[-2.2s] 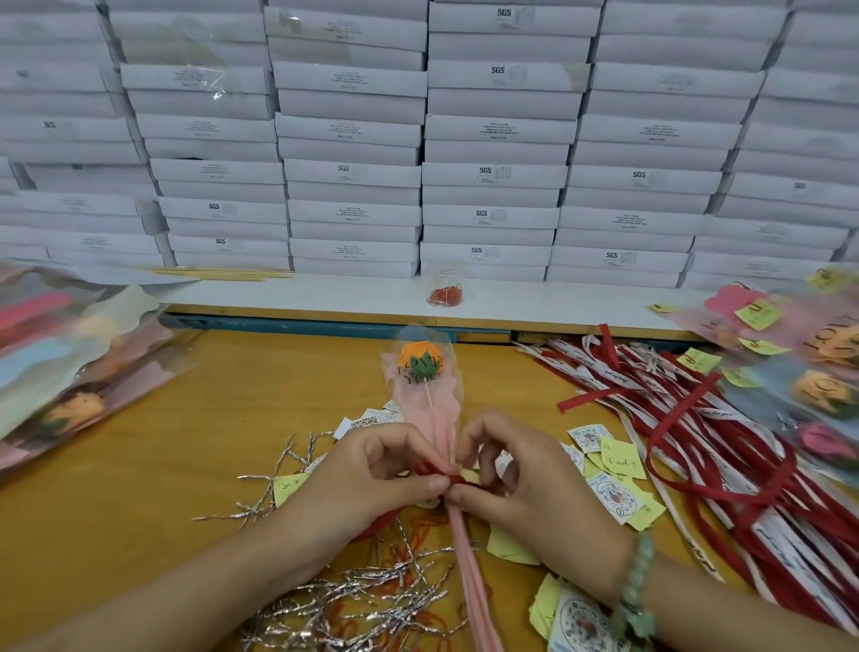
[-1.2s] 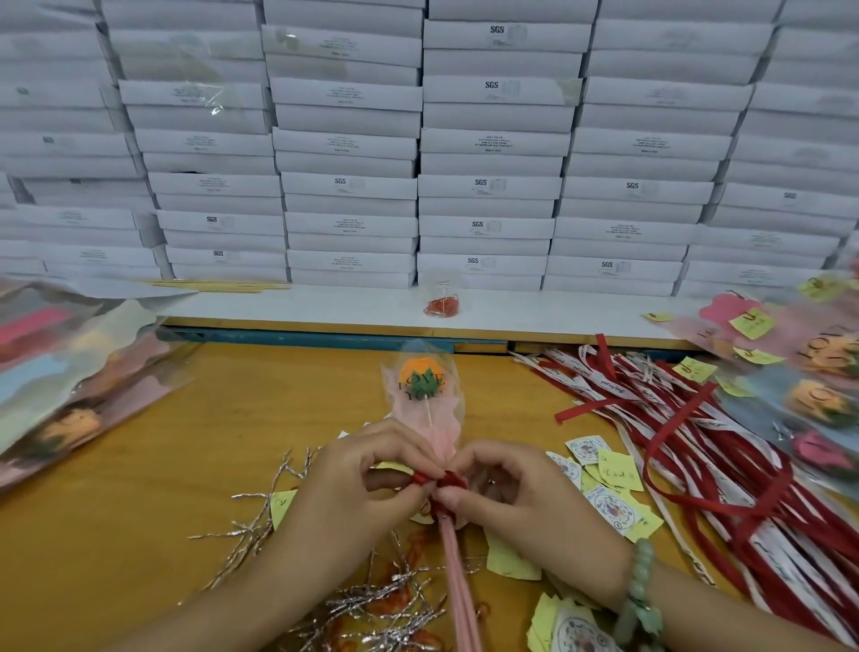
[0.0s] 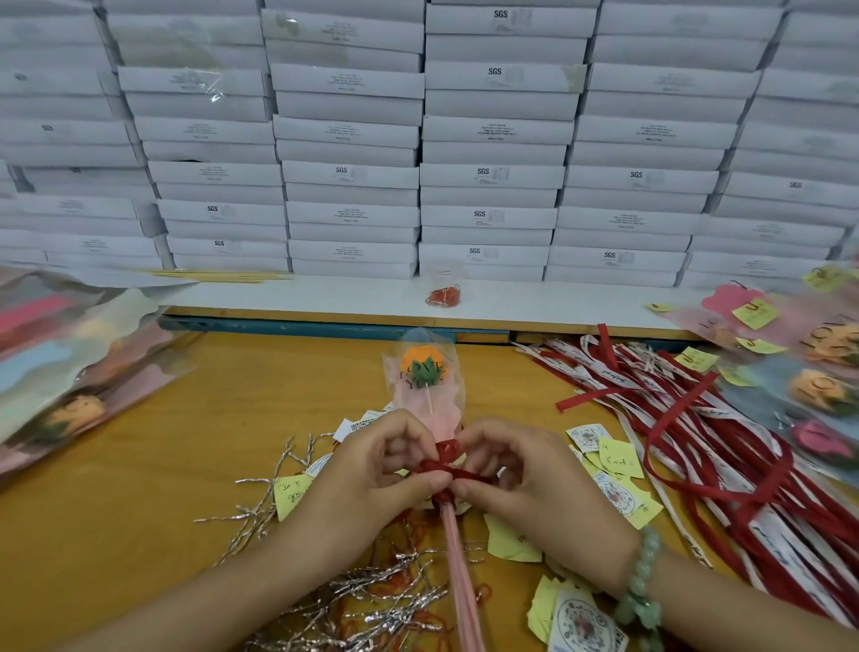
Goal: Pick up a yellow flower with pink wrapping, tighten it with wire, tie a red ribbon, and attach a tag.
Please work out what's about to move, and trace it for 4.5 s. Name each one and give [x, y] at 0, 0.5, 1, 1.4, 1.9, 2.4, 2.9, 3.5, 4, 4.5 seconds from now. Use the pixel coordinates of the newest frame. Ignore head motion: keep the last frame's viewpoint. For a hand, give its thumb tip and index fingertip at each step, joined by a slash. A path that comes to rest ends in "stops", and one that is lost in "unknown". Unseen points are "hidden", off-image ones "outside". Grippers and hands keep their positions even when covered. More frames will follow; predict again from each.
orange-yellow flower in pink wrapping: [435, 423] [427, 420] [427, 425] [428, 425] [435, 422] [439, 423] [442, 424] [456, 423] [454, 421] [446, 416]
red ribbon: [447, 469] [439, 468] [433, 466] [442, 468] [451, 473] [463, 483] [459, 472] [489, 477] [483, 480] [465, 508]
left hand: [454, 484]/[438, 464] [434, 449]/[436, 437] [447, 471]/[449, 477] [434, 469]/[433, 458] [448, 484]/[453, 470] [449, 483]/[459, 483] [440, 477]/[446, 479] [454, 527]/[443, 510] [458, 478]/[452, 498] [413, 410]/[407, 374]
right hand: [446, 487]/[445, 466] [453, 460]/[458, 461] [462, 454]/[450, 447] [456, 453]/[456, 457] [441, 491]/[455, 447] [452, 479]/[443, 458] [451, 479]/[447, 461] [501, 447]/[501, 429] [458, 387]/[477, 372] [452, 394]/[466, 365]

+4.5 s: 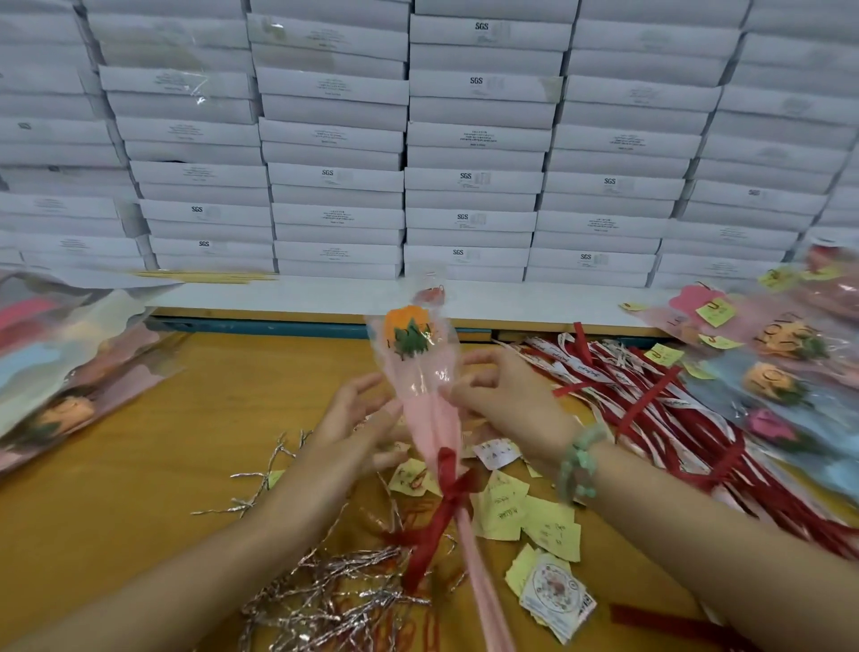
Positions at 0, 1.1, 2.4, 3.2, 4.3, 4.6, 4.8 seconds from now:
orange-yellow flower in pink wrapping: [432, 410] [393, 590] stops
white paper tag: [497, 453] [494, 454] [386, 422] stops
red paper clip: [458, 577] [458, 577] [458, 577] [458, 577] [469, 469] [445, 423] [425, 402]
left hand: [402, 404]/[396, 371] [389, 413]/[385, 394] [376, 402]/[385, 403] [379, 413]/[385, 400] stops
right hand: [438, 389]/[451, 362] [486, 445]/[481, 429] [385, 401]/[391, 405] [466, 532]/[472, 525] [478, 476]/[446, 482] [450, 417]/[430, 430] [425, 395]/[421, 409]

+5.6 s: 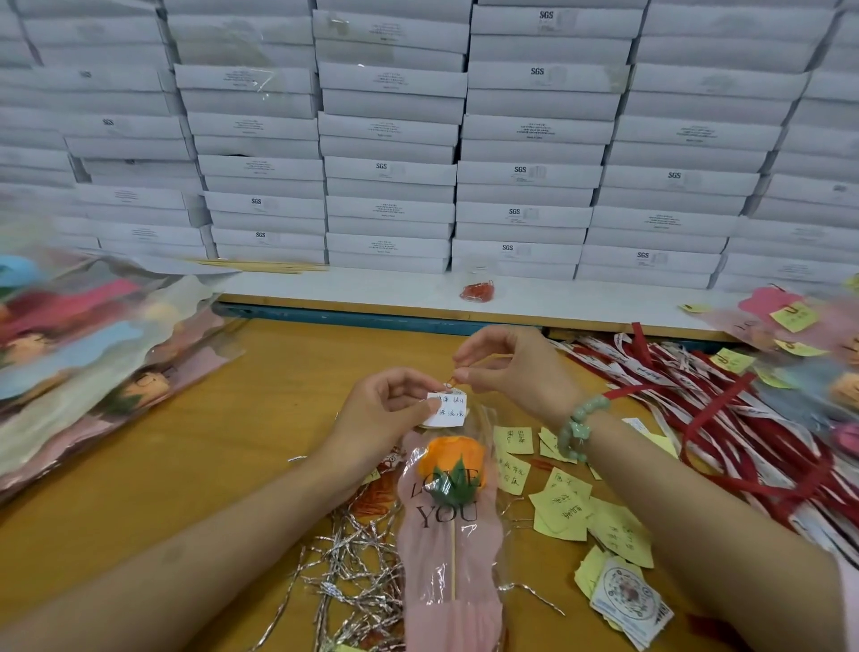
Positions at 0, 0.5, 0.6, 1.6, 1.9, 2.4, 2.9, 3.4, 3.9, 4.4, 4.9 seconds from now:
right hand: [451, 375]/[455, 359] [442, 384]/[447, 370] [440, 383]/[444, 371] [456, 366]/[447, 374] [443, 374]/[448, 370] [443, 371]/[444, 375] [432, 381]/[437, 385] [446, 366]/[444, 361] [446, 367]/[446, 364] [446, 375]/[443, 363] [445, 377]/[429, 380]

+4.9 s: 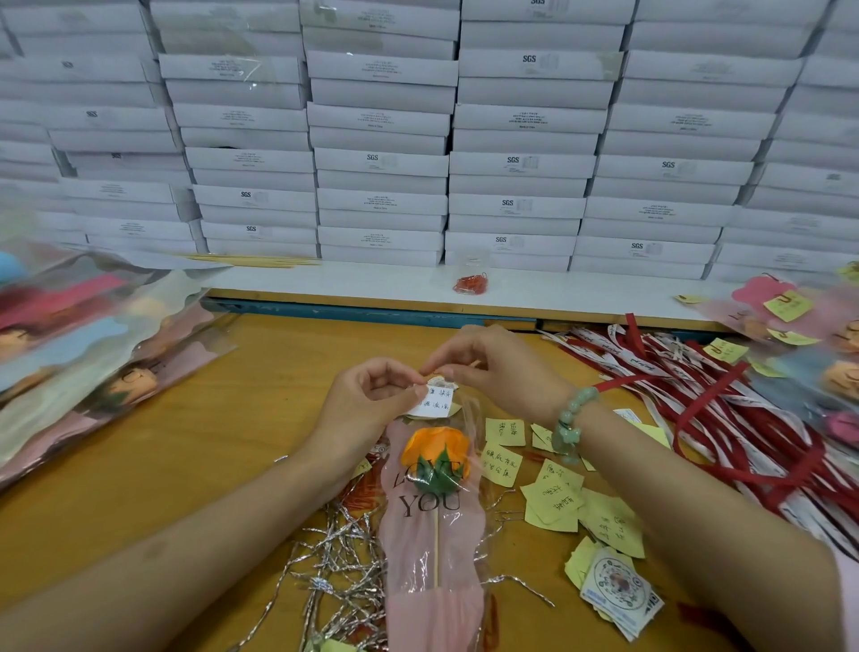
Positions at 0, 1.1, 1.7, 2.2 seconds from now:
left hand: [427, 393]/[425, 384] [428, 394]/[421, 383] [423, 396]/[414, 381] [422, 381]/[418, 366]
right hand: [436, 370]/[419, 372] [427, 370]/[429, 373] [424, 383]/[425, 382] [433, 370]/[427, 379]

